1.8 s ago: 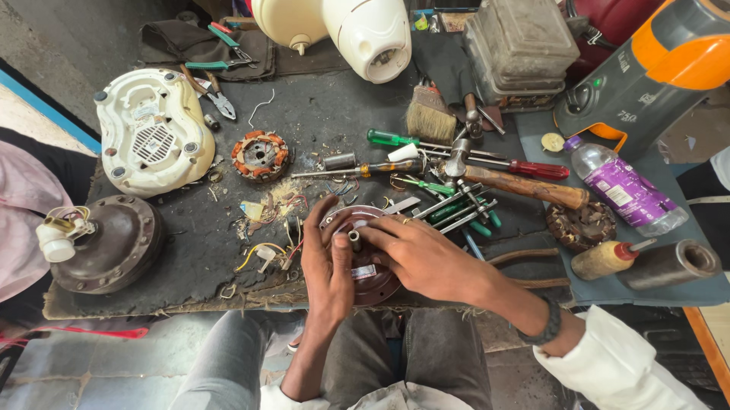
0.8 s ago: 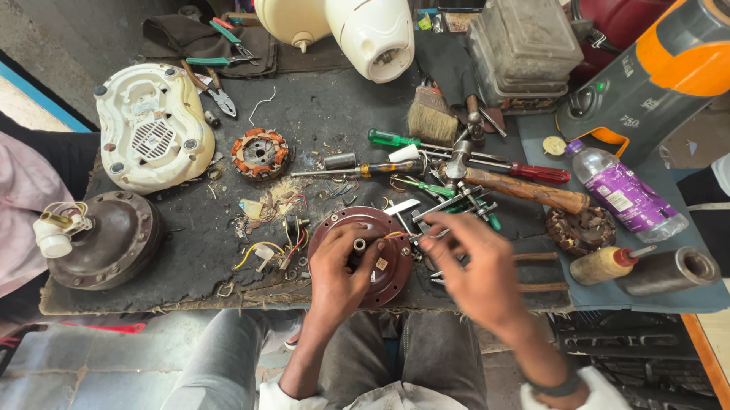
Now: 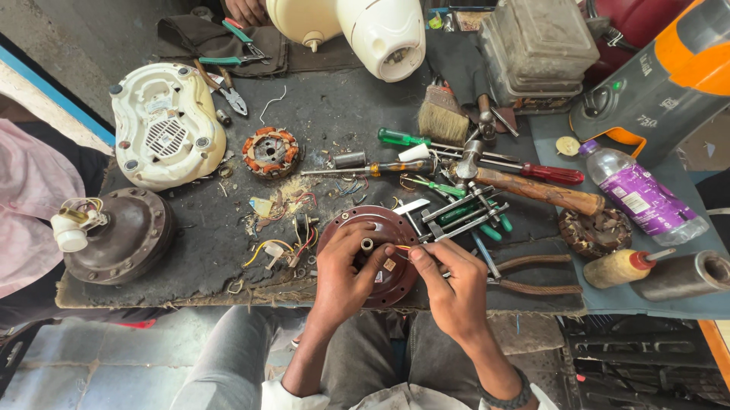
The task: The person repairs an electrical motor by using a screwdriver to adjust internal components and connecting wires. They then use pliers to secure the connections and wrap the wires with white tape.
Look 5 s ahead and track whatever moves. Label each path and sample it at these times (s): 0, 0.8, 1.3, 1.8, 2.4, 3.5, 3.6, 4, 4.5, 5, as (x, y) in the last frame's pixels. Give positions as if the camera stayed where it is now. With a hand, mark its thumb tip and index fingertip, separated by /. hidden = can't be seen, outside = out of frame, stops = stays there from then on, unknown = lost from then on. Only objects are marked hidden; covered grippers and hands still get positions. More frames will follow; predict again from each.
left hand: (389, 250)/(384, 238) (372, 246)/(359, 231) (365, 253)/(367, 233) (375, 253)/(363, 237) (368, 259)/(347, 233) (373, 259)/(358, 237) (379, 253)/(365, 232) (373, 249)/(363, 236) (367, 251)/(369, 222) (372, 253)/(363, 236)
right hand: (415, 249)/(413, 249) (472, 255)/(475, 254) (473, 254)/(476, 252) (469, 256)/(473, 254) (470, 256)/(473, 254) (466, 259)/(470, 257) (466, 261)/(471, 258) (465, 263)/(470, 261) stops

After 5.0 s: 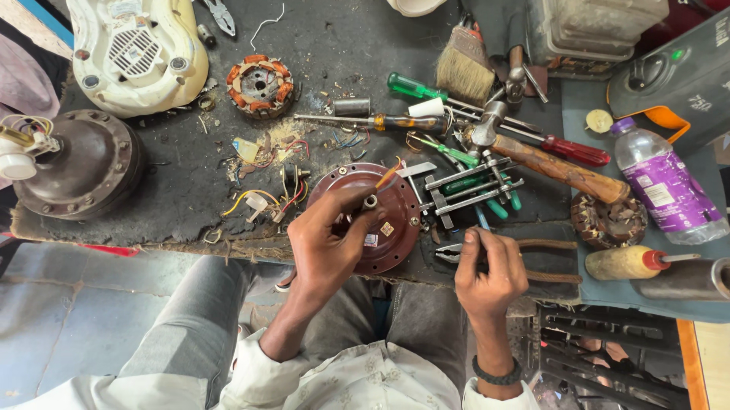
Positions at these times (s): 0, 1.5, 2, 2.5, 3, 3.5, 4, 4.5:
plastic connector with red and yellow wires: (257, 202) (235, 180) (235, 128) (371, 219) (374, 242) (371, 208) (369, 209) (358, 208)
left hand: (375, 210)/(368, 190) (238, 180)/(232, 162) (230, 138)/(219, 122) (362, 232)/(365, 225) (330, 234)/(302, 218) (371, 207)/(363, 188) (366, 206)/(364, 185) (357, 229)/(331, 165)
right hand: (471, 231)/(476, 229) (470, 231)/(474, 231) (475, 232)/(479, 229) (402, 243)/(400, 204) (401, 247)/(404, 217) (381, 213)/(386, 189) (377, 216)/(385, 192) (372, 215)/(387, 194)

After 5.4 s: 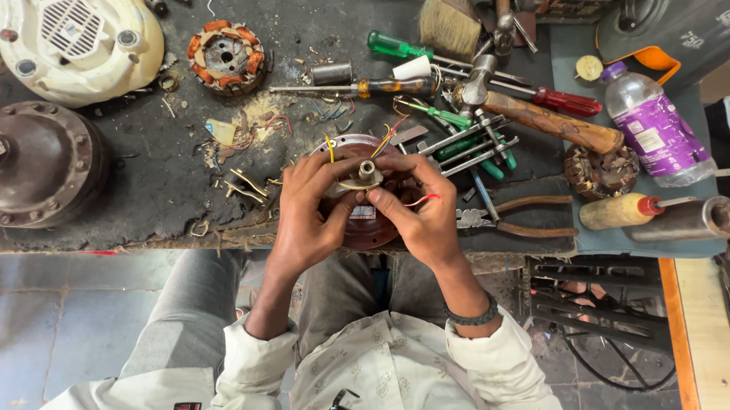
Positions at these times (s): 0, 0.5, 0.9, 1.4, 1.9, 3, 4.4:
plastic connector with red and yellow wires: (363, 180) (362, 181) (364, 195) (360, 188) stops
small green screwdriver: (446, 116) (446, 116) (435, 116) (500, 199) (433, 217) (419, 230) (415, 233)
left hand: (360, 198)/(359, 163) (360, 200)/(357, 167) (370, 205)/(355, 174) stops
right hand: (373, 191)/(380, 165) (375, 206)/(379, 159) (432, 135)/(444, 106) (497, 203)/(501, 186) (435, 223)/(443, 208) (409, 232)/(424, 220) (395, 229)/(421, 217)

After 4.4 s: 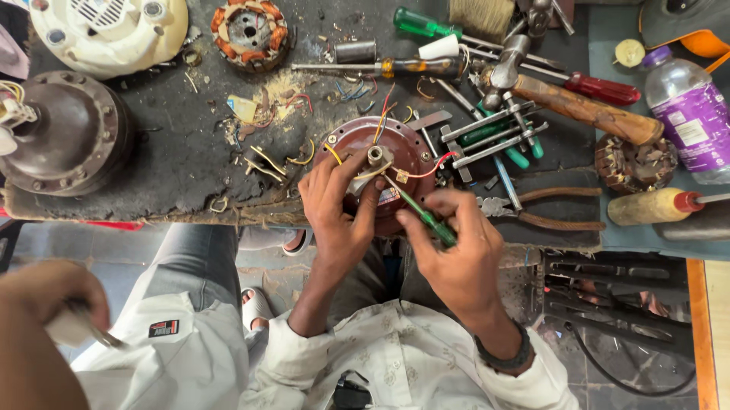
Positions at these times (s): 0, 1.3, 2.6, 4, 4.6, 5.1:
small green screwdriver: (425, 215) (428, 209) (427, 211) (402, 199) (413, 210) (404, 200)
left hand: (380, 183)/(366, 150) (384, 178)/(379, 142) stops
right hand: (406, 210)/(433, 200) (410, 208)/(433, 198) (410, 203)/(431, 196) (410, 215)/(399, 183) (413, 196)/(396, 187) (411, 212)/(401, 178)

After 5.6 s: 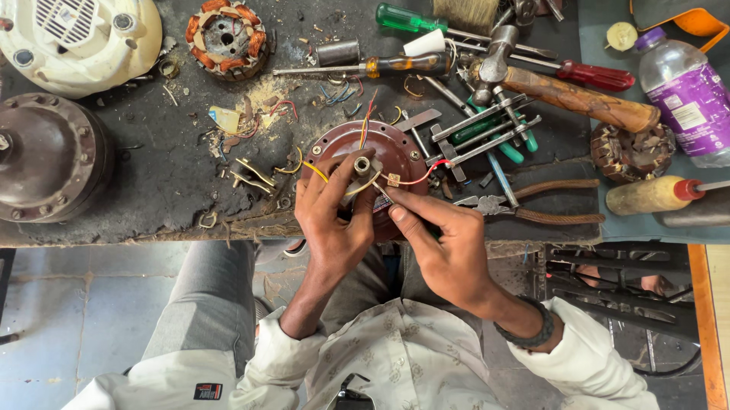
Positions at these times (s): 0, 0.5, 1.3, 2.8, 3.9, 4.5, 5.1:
small green screwdriver: (399, 207) (522, 135) (437, 95) stops
white cylindrical capacitor: (424, 44) (424, 44) (424, 44) hidden (365, 141) (389, 159) (396, 174)
left hand: (372, 186)/(364, 153) (376, 192)/(363, 157) (330, 165)/(310, 143) (355, 185)/(337, 161) (355, 189)/(352, 148) (355, 209)/(325, 186) (396, 267)/(417, 245)
right hand: (398, 211)/(392, 189) (501, 139)/(510, 104) (480, 177)/(480, 152) unknown

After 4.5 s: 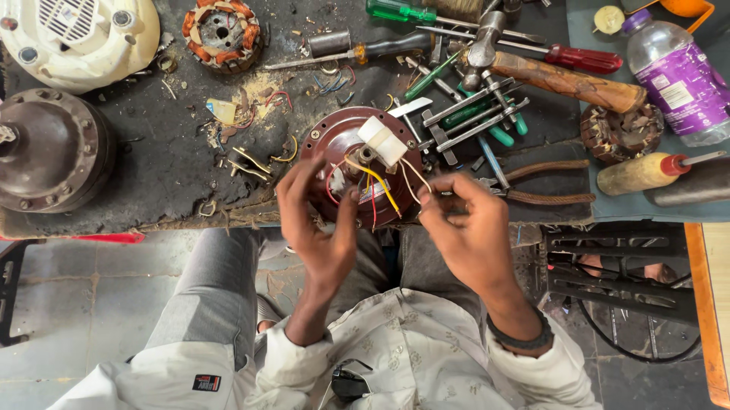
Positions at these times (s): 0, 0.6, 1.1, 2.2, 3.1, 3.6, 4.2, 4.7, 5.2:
white cylindrical capacitor: (383, 140) (389, 155) (387, 162) (390, 156) (392, 161) (394, 157) (395, 154) stops
left hand: (350, 191)/(319, 167) (393, 247)/(412, 224) (409, 229)/(411, 220) (402, 223)/(397, 212) (391, 214)/(391, 197) (385, 212)/(389, 191) (379, 208)/(398, 183) (384, 197)/(394, 179) (384, 197)/(393, 179)
right hand: (421, 199)/(420, 195) (410, 247)/(403, 241) (438, 224)/(439, 230) (403, 186)/(405, 175) (416, 202)/(412, 192) (421, 196)/(422, 185) (415, 189)/(419, 184) (421, 189)/(424, 177) (417, 190)/(414, 190)

